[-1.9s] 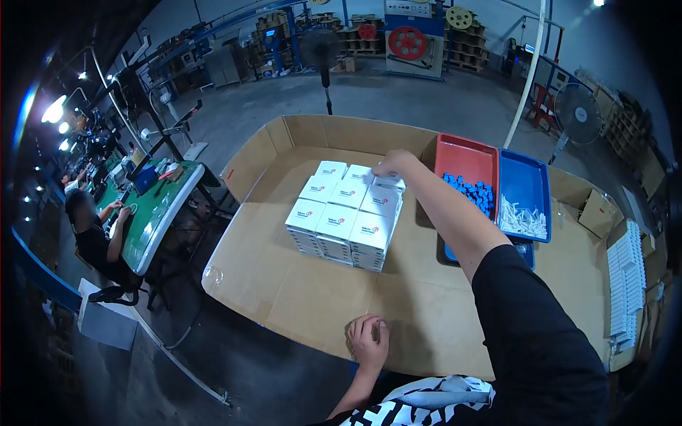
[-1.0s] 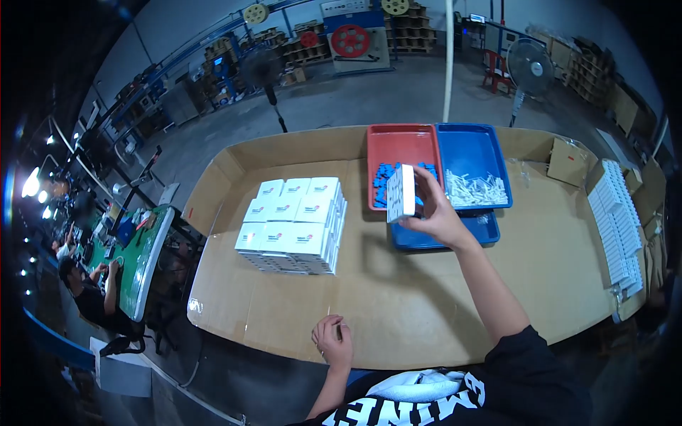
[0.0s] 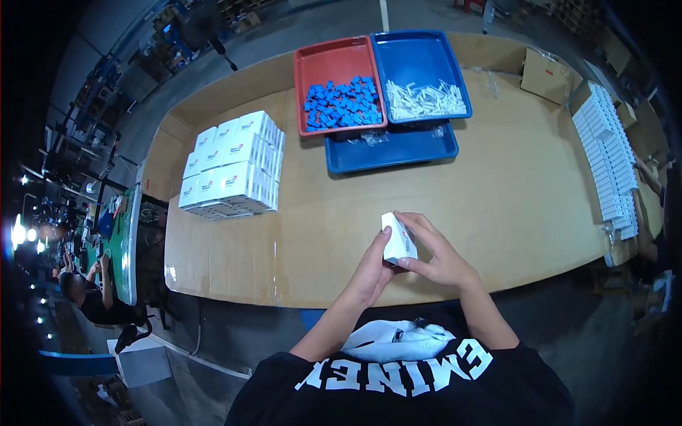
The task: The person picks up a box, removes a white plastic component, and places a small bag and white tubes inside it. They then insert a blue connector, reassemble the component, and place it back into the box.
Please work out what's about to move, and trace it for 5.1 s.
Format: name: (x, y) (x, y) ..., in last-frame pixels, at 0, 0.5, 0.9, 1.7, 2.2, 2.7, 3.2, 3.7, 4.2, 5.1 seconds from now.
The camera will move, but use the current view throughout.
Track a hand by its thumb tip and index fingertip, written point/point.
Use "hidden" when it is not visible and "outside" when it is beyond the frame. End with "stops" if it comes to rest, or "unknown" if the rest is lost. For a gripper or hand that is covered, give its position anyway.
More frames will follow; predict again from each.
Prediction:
small white box: (399, 239) (393, 250) (383, 245) (363, 230) (353, 216) (354, 219) (356, 220) (357, 218) (344, 227) (344, 233)
left hand: (384, 229)/(403, 230) (385, 240)/(404, 238) (375, 238)/(395, 236) (360, 225)/(361, 213) (349, 215)/(344, 196) (350, 218)/(347, 198) (348, 218)/(349, 199) (361, 229)/(338, 195) (354, 241)/(332, 201) (338, 246)/(335, 211)
right hand: (400, 267)/(395, 218) (392, 269)/(391, 232) (384, 264)/(382, 228) (378, 232)/(373, 211) (361, 239)/(358, 213) (364, 237)/(359, 212) (367, 236)/(361, 210) (366, 219)/(359, 217) (346, 233)/(346, 211) (351, 238)/(344, 218)

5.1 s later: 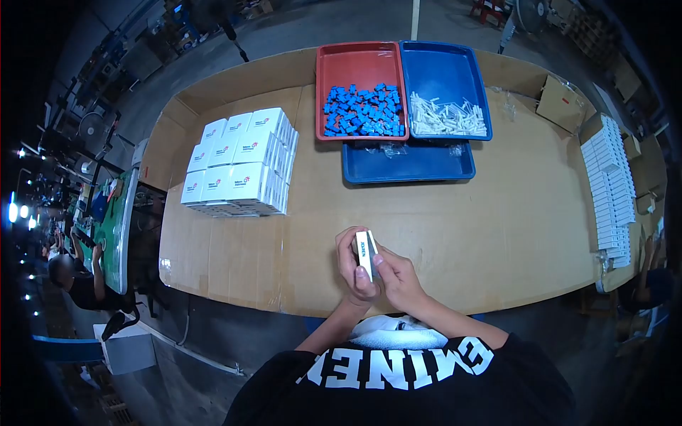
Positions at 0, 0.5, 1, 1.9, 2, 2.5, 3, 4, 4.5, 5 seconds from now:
small white box: (367, 253) (373, 243) (389, 258) (370, 246) (370, 246) (372, 247) (371, 248) (379, 244) (370, 242) (371, 248)
left hand: (362, 268)/(357, 229) (352, 237)/(370, 218) (369, 241)/(396, 239) (359, 239)/(366, 226) (356, 239)/(373, 232) (370, 240)/(380, 240) (366, 242)/(379, 246) (390, 261)/(364, 217) (360, 247)/(363, 219) (357, 252)/(367, 223)
right hand: (373, 259)/(366, 236) (384, 257)/(396, 221) (381, 284)/(388, 236) (393, 254)/(386, 232) (387, 267)/(379, 242) (386, 266)/(384, 244) (385, 266)/(381, 245) (387, 249)/(382, 236) (376, 267)/(378, 236) (378, 268)/(379, 241)

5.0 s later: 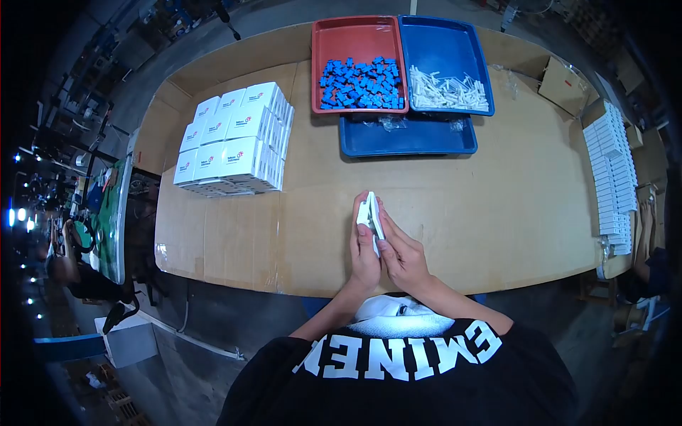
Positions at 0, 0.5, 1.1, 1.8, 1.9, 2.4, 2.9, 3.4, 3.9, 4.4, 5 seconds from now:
small white box: (371, 222) (366, 220) (368, 229) (366, 234) (366, 235) (375, 220) (394, 234) (396, 224) (372, 220) stops
left hand: (356, 226)/(366, 196) (354, 226)/(355, 192) (382, 247)/(356, 197) (361, 254)/(358, 210) (360, 253)/(358, 209) (367, 214)/(363, 192) (372, 214)/(400, 215) (377, 215)/(397, 212) (367, 211)/(374, 209) (378, 216)/(374, 208) (372, 220)/(383, 223)
right hand: (379, 243)/(379, 214) (384, 233)/(376, 207) (371, 234)/(370, 208) (372, 238)/(367, 214) (372, 238)/(368, 214) (387, 234)/(392, 204) (385, 258)/(390, 212) (398, 243)/(396, 207) (390, 241)/(382, 217) (390, 242)/(387, 219) (387, 242)/(384, 222)

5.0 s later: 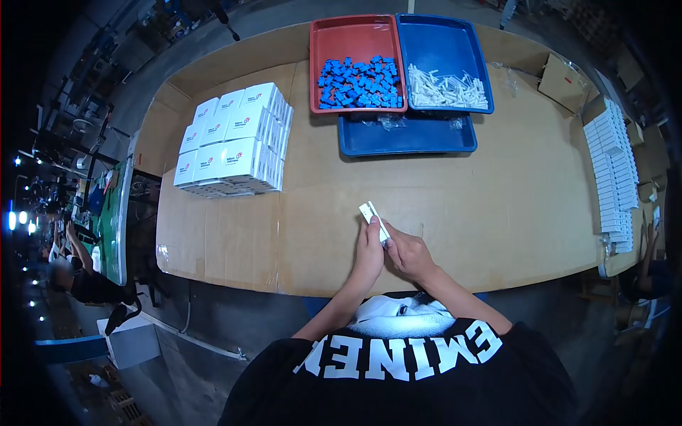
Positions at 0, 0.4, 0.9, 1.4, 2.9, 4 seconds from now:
left hand: (371, 219)/(382, 222) (364, 217)/(375, 216) (388, 230)/(361, 190) (364, 218)/(359, 191) (378, 232)/(355, 194) (347, 221)/(357, 194)
right hand: (387, 241)/(384, 221) (385, 237)/(379, 218) (391, 226)/(385, 209) (377, 239)/(377, 210) (374, 230)/(370, 209) (373, 246)/(380, 203)

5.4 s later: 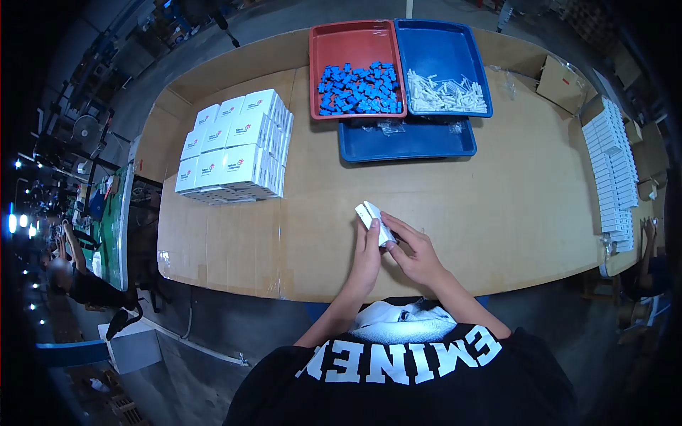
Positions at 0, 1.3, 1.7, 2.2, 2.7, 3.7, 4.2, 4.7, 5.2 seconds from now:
small white box: (375, 224) (375, 228) (369, 230) (380, 228) (367, 222) (376, 228) (371, 232) (371, 233) (381, 240)
left hand: (366, 220)/(375, 213) (369, 223)/(380, 222) (368, 232)/(357, 203) (369, 223)/(360, 200) (354, 229)/(356, 199) (383, 247)/(362, 201) (381, 235)/(366, 208) (363, 238)/(362, 209) (356, 222)/(384, 216)
right hand: (388, 248)/(384, 219) (387, 246)/(385, 226) (386, 240)/(378, 221) (385, 240)/(383, 215) (377, 248)/(375, 221) (384, 232)/(375, 220) (376, 236)/(372, 219) (379, 234)/(372, 215) (378, 267)/(380, 220)

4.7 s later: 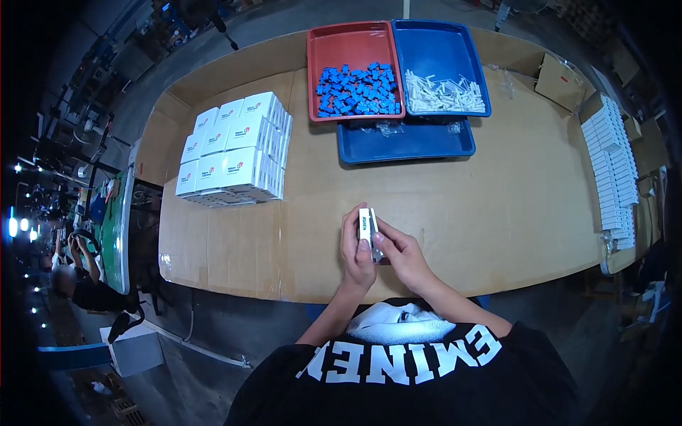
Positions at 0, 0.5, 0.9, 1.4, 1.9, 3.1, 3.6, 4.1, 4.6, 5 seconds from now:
small white box: (370, 234) (380, 241) (390, 246) (394, 231) (375, 231) (376, 236) (386, 235) (372, 233) (371, 234) (377, 232)
left hand: (362, 239)/(361, 210) (355, 223)/(383, 217) (365, 226)/(394, 225) (402, 244)/(389, 216) (371, 230)/(372, 218) (372, 235)/(382, 230) (398, 257)/(367, 209) (363, 226)/(362, 208) (358, 237)/(358, 203) (371, 237)/(357, 199)
right hand: (378, 235)/(371, 216) (377, 267)/(379, 221) (382, 268)/(386, 229) (408, 223)/(394, 212) (390, 252)/(384, 228) (391, 255)/(387, 234) (395, 239)/(386, 231) (382, 256)/(378, 229) (381, 255)/(378, 228) (393, 233)/(384, 216)

